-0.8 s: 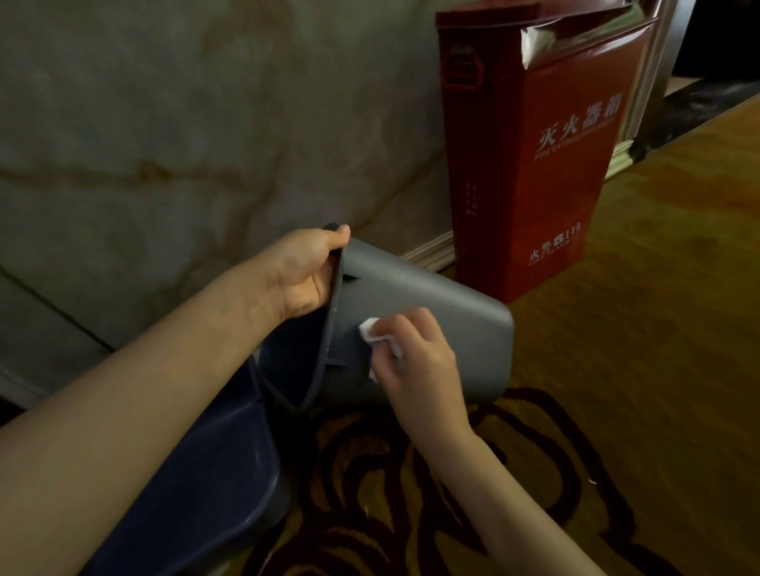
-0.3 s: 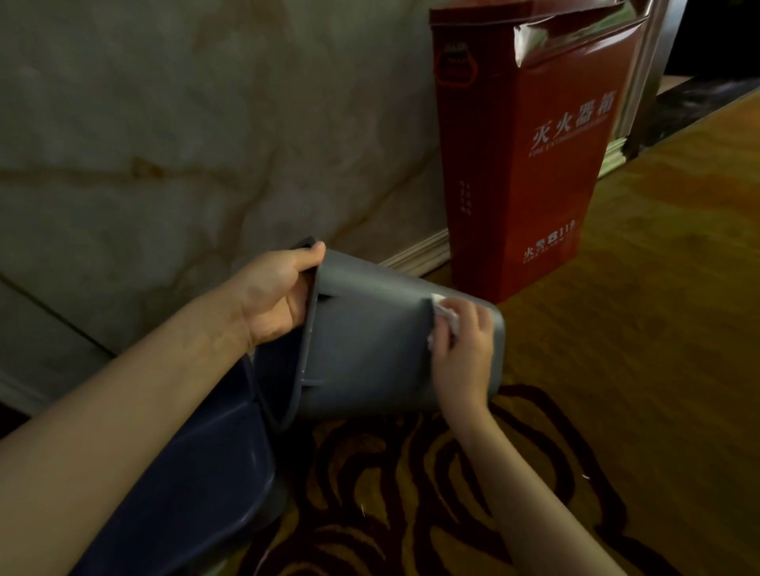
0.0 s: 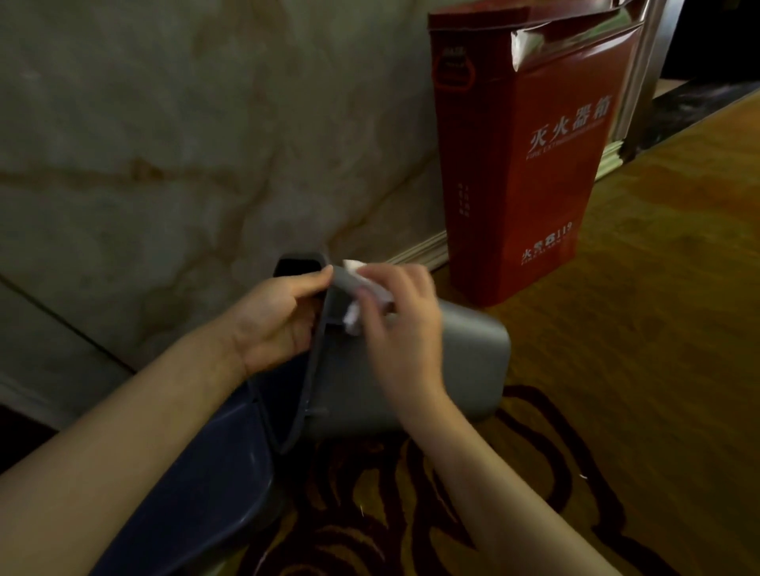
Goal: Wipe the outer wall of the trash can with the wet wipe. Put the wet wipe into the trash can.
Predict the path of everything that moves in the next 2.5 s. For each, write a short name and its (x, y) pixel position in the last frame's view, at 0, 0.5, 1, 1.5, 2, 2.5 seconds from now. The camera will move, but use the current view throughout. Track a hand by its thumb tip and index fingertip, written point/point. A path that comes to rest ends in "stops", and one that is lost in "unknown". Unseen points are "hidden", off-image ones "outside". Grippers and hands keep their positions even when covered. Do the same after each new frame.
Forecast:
gray plastic trash can: (374, 356) (374, 363) (376, 354) (372, 344) (361, 324) (321, 325)
white wet wipe: (363, 292) (477, 339) (509, 376) (489, 395) (471, 353) (334, 256)
left hand: (336, 269)/(366, 280) (331, 257)/(356, 283) (356, 278)/(373, 285) (343, 293)/(353, 290) (337, 313)/(353, 285) (304, 352)/(327, 320)
right hand: (365, 288)/(362, 273) (479, 325)/(478, 320) (514, 366)/(515, 358) (495, 385)/(495, 380) (470, 343)/(468, 341) (328, 242)/(327, 241)

